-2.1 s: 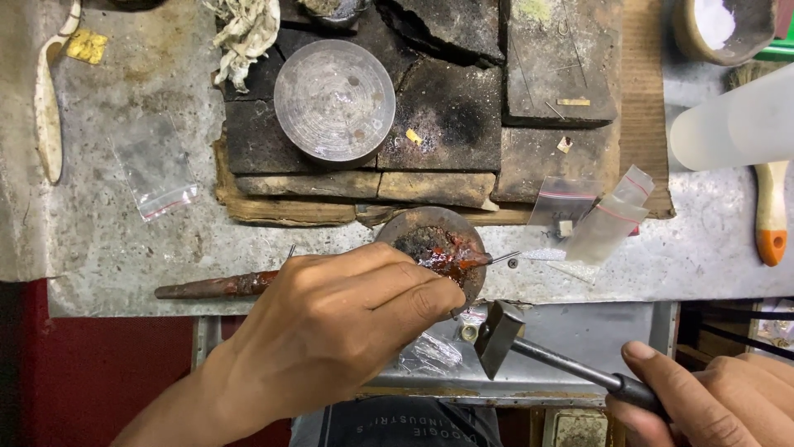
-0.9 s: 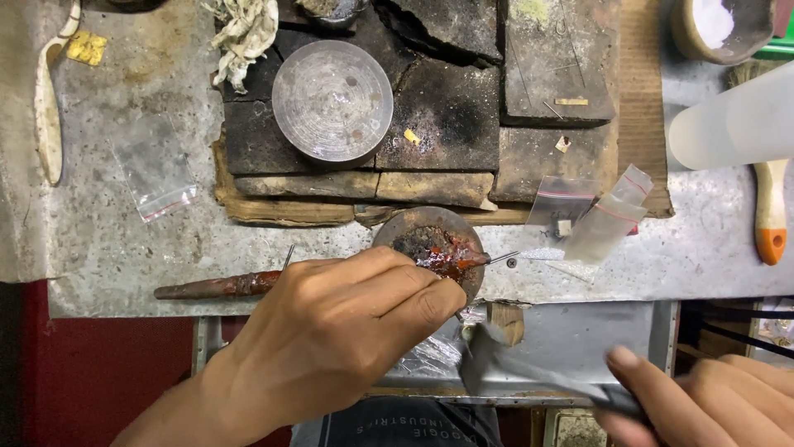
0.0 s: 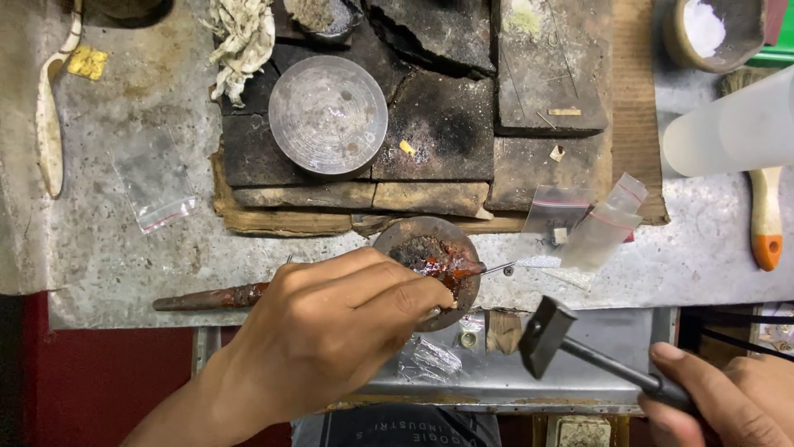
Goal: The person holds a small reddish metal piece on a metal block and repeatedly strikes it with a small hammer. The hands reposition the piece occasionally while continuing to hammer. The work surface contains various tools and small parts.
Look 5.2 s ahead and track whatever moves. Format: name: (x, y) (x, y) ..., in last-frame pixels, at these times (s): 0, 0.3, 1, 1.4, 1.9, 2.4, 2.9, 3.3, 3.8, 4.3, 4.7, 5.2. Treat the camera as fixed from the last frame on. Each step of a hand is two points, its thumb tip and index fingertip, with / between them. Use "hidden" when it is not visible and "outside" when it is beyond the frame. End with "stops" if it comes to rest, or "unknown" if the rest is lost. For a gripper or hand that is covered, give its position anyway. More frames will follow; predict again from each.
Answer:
small hammer with black handle: (595, 358) (621, 344) (609, 344) (603, 347) (577, 353) (544, 363) (534, 363) (544, 360) (543, 360) (535, 357) (528, 354) (551, 394)
small thin steel punch: (432, 313) (435, 310) (438, 313) (442, 311) (447, 311) (451, 317) (451, 318) (443, 309) (444, 310) (449, 315) (450, 318) (452, 322)
left hand: (413, 291)/(440, 299) (415, 292)/(440, 300) (417, 294)/(444, 301) (420, 292)/(443, 299) (418, 290)/(441, 304) (427, 294)/(449, 304) (423, 293)/(447, 302) (416, 286)/(441, 303) (415, 286)/(443, 302) (428, 292)/(444, 303) stops
right hand: (657, 400)/(662, 335) (674, 385)/(673, 333) (671, 384)/(673, 330) (662, 387)/(666, 333) (635, 391)/(646, 337) (601, 398)/(616, 329) (598, 397)/(607, 331) (605, 399)/(619, 334) (604, 400)/(618, 335) (601, 398)/(614, 336) (592, 395)/(605, 335) (596, 403)/(610, 346)

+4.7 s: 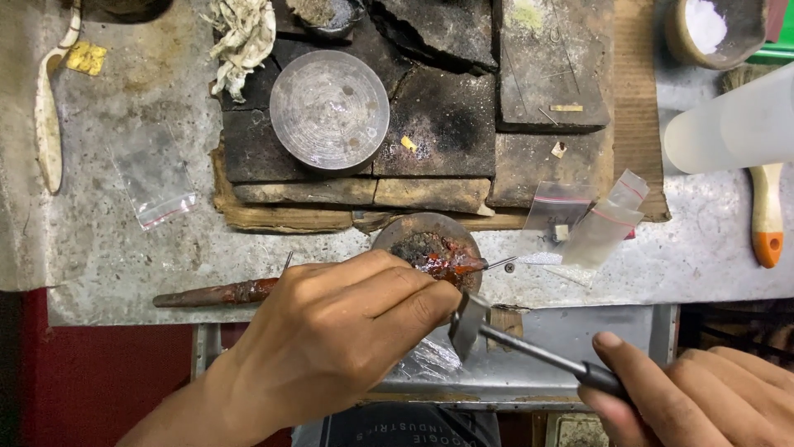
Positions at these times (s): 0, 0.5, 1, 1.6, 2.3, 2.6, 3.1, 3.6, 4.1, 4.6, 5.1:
small hammer with black handle: (531, 351) (553, 391) (560, 381) (553, 363) (548, 361) (545, 363) (545, 368) (564, 406) (533, 351) (564, 369) (564, 364)
left hand: (435, 286)/(444, 303) (429, 286)/(445, 304) (424, 289)/(444, 301) (418, 284)/(445, 302) (429, 283)/(446, 300) (431, 283)/(442, 302) (425, 288)/(443, 306) (426, 291)/(442, 305) (430, 287)/(438, 304) (418, 292)/(443, 300) (407, 285)/(445, 300)
right hand: (595, 392)/(608, 332) (599, 401)/(613, 344) (617, 406)/(628, 341) (612, 402)/(627, 336) (610, 403)/(621, 336) (607, 406)/(620, 338) (608, 408)/(619, 338) (606, 411)/(623, 352) (600, 401)/(612, 335) (648, 403)/(647, 329) (624, 403)/(640, 334)

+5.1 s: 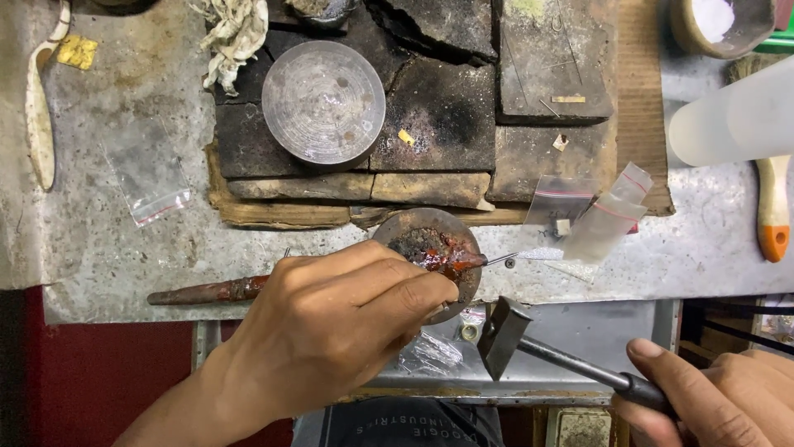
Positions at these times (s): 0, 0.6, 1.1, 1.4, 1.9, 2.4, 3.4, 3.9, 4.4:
small hammer with black handle: (564, 360) (560, 359) (557, 390) (554, 387) (534, 352) (560, 363) (558, 390) (534, 357) (534, 346)
small thin steel punch: (443, 305) (445, 307) (455, 314) (456, 317) (454, 313) (438, 307) (455, 317) (456, 316) (456, 310)
left hand: (403, 282)/(442, 298) (403, 280)/(443, 300) (413, 279)/(442, 301) (413, 276)/(437, 300) (424, 281)/(437, 302) (422, 291)/(442, 296) (413, 282)/(443, 299) (416, 277)/(436, 301) (432, 284)/(439, 302)
right hand: (625, 399)/(641, 330) (618, 396)/(633, 332) (616, 402)/(632, 347) (608, 421)/(628, 344) (602, 404)/(615, 337) (621, 395)/(637, 334) (624, 397)/(632, 352) (606, 399)/(618, 338) (600, 395)/(612, 335)

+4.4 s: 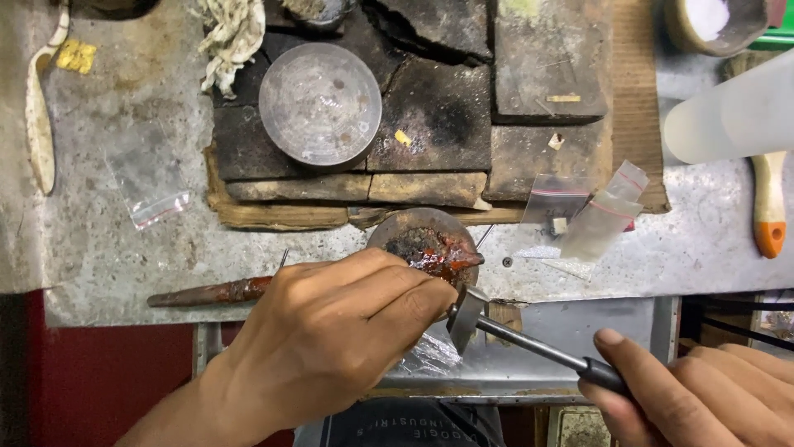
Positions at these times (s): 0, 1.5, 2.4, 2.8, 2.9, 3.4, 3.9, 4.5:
small hammer with black handle: (531, 344) (666, 238) (659, 265) (681, 323) (681, 320) (677, 313) (623, 331) (600, 338)
tapered stick with red wax holding a metal piece: (443, 260) (411, 279) (441, 259) (443, 259) (442, 259) (432, 259) stops
small thin steel punch: (452, 308) (337, 347) (432, 302) (436, 290) (434, 289) (428, 292) (431, 290) (438, 297)
left hand: (427, 283)/(435, 300) (342, 343)/(350, 312) (426, 301)/(440, 295) (420, 287)/(439, 283) (417, 285)/(436, 285) (413, 281)/(428, 287) (414, 285)/(433, 280) (414, 282)/(430, 296)
right hand: (597, 392)/(609, 332) (670, 271)/(667, 258) (674, 298)/(665, 271) (704, 355)/(676, 335) (706, 354)/(681, 329) (705, 348)/(691, 312) (676, 377)/(684, 322) (655, 386)/(665, 327)

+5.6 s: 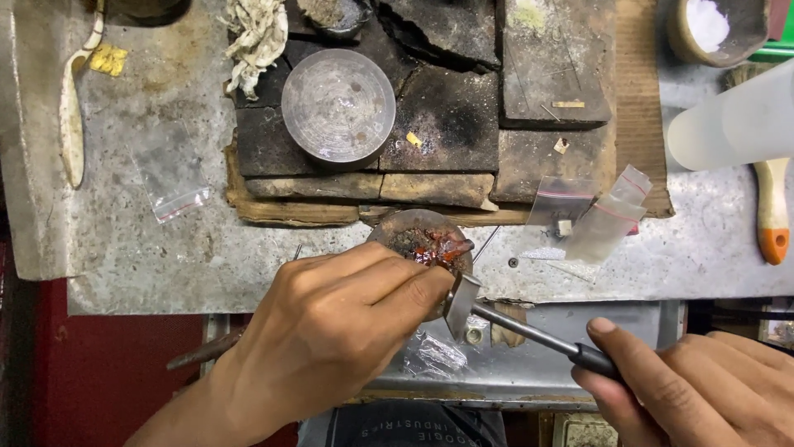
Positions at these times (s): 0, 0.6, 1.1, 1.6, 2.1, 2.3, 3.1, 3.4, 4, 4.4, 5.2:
small hammer with black handle: (527, 330) (549, 336) (543, 335) (541, 350) (526, 341) (541, 353) (543, 342) (538, 340) (564, 386) (524, 337) (542, 343)
left hand: (424, 272)/(437, 290) (419, 277)/(436, 285) (420, 272)/(433, 287) (415, 271)/(435, 289) (415, 271)/(436, 283) (428, 276)/(433, 296) (427, 277)/(437, 286) (411, 268)/(434, 283) (402, 270)/(432, 294) (425, 274)/(434, 289) (416, 273)/(439, 287)
right hand: (594, 380)/(606, 324) (607, 374)/(620, 321) (601, 373)/(615, 322) (603, 392)/(614, 326) (594, 383)/(605, 327) (596, 396)/(611, 332) (601, 380)/(613, 325) (597, 378)/(610, 325) (615, 390)/(623, 335) (590, 383)/(603, 329) (598, 379)/(610, 326)

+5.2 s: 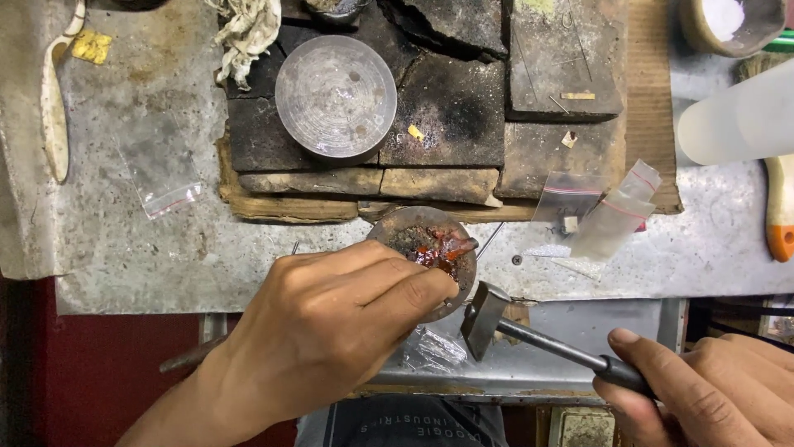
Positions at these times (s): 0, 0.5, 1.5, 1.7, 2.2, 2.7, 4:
small hammer with black handle: (547, 344) (543, 342) (558, 377) (545, 362) (531, 343) (573, 396) (626, 326)
small thin steel punch: (447, 300) (449, 304) (452, 312) (452, 313) (451, 309) (454, 313) (428, 292)
left hand: (419, 275)/(443, 290) (424, 272)/(443, 292) (399, 269)/(437, 295) (413, 270)/(436, 300) (425, 278)/(439, 292) (408, 270)/(437, 300) (408, 271)/(437, 277)
right hand: (605, 382)/(619, 328) (601, 382)/(616, 326) (615, 392)/(630, 338) (607, 398)/(622, 329) (598, 386)/(612, 332) (618, 403)/(632, 344) (682, 362)/(685, 318)

